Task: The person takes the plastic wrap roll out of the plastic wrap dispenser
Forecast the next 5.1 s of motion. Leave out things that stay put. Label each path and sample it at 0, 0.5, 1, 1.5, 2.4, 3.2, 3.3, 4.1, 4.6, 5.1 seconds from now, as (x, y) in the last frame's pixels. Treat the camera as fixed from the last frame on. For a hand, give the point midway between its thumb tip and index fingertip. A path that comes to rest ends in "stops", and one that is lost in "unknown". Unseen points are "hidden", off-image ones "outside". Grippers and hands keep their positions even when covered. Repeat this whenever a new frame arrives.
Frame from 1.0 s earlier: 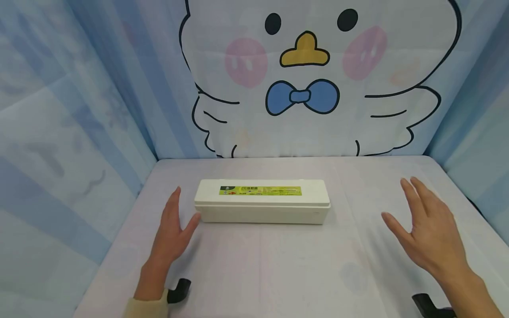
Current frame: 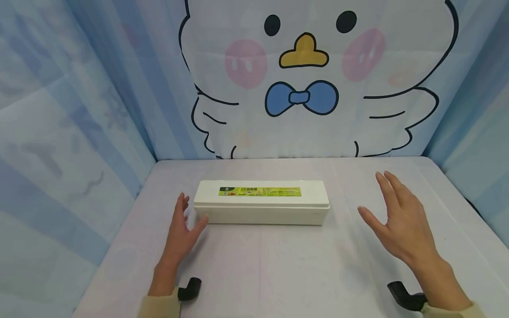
left hand: (198, 203) (201, 203) (207, 202) (209, 201) stops
right hand: (369, 191) (354, 191) (345, 190) (332, 189) unknown

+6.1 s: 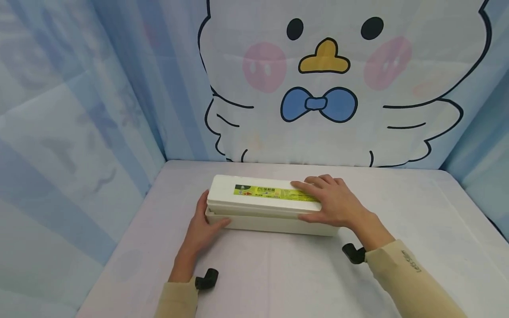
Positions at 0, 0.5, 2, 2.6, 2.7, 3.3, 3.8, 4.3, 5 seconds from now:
white dispenser lid with green label: (277, 194) (287, 187) (344, 176) (361, 181) (364, 181) (375, 190) (387, 196) (396, 198) (406, 204)
right hand: (296, 200) (309, 195) (366, 190) (382, 195) (383, 196) (393, 206) (402, 210) (413, 215) (423, 222)

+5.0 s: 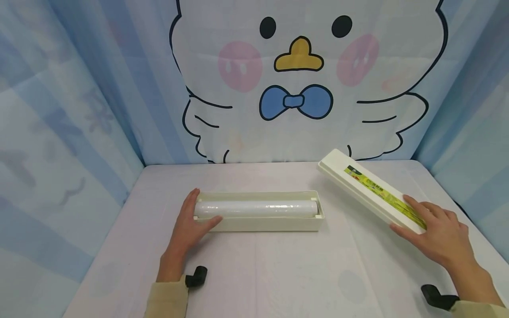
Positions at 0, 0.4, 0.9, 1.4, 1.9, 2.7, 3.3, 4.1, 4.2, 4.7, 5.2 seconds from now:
white dispenser lid with green label: (382, 194) (387, 199) (392, 204) (397, 205) (398, 209) (397, 211) (396, 210) (389, 209) stops
right hand: (398, 210) (402, 214) (406, 219) (411, 220) (410, 221) (408, 224) (408, 222) (375, 202) (371, 200) (352, 195) (326, 192)

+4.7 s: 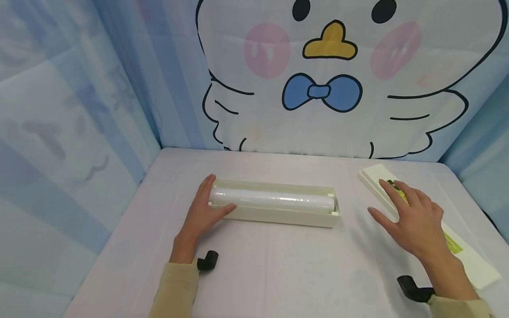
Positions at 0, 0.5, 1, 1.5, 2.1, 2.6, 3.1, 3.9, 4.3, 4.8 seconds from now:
right hand: (376, 196) (348, 190) (337, 190) (328, 192) (319, 199) (316, 200) (316, 202) (316, 201) stops

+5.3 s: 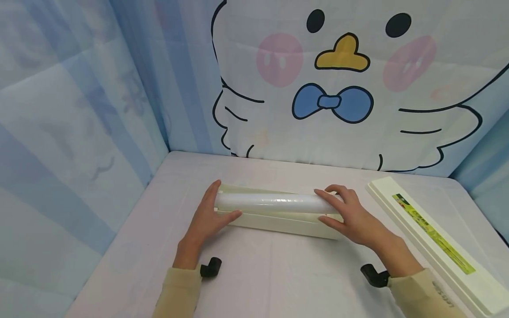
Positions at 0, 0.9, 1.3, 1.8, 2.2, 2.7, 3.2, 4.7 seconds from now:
plastic wrap roll: (281, 203) (280, 205) (279, 206) (278, 208) (279, 207) (284, 202) (294, 199) (348, 200)
right hand: (320, 206) (316, 211) (313, 211) (312, 213) (314, 213) (322, 212) (332, 215) (379, 225)

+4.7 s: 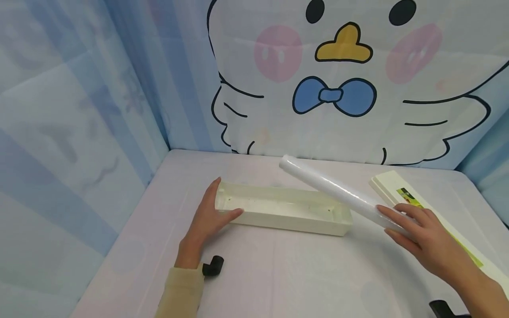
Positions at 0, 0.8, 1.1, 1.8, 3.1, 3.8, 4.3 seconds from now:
plastic wrap roll: (351, 197) (373, 198) (382, 201) (388, 210) (395, 225) stops
right hand: (383, 222) (400, 223) (409, 227) (414, 238) (423, 252) (418, 255) (416, 258)

